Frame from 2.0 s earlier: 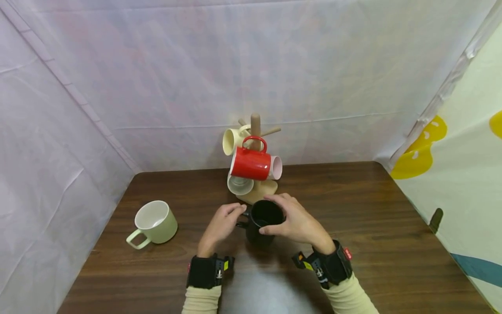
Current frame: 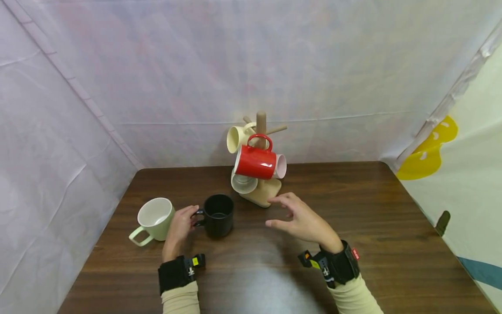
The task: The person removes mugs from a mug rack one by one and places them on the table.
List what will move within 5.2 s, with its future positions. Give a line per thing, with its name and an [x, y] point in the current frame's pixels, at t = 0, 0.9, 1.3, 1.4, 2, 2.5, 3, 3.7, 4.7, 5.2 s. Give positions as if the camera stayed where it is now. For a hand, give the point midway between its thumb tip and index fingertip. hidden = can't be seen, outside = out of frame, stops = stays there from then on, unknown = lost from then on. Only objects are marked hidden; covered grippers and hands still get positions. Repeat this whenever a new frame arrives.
left hand: [197, 210] [193, 212] [192, 213] [191, 214] [189, 219] [189, 223] [192, 219] [187, 212] [225, 175] unknown

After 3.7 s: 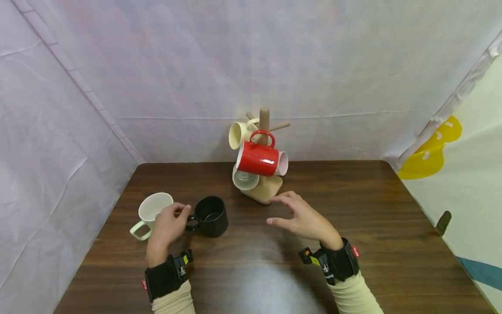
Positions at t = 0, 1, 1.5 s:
left hand: [188, 208] [227, 171] unknown

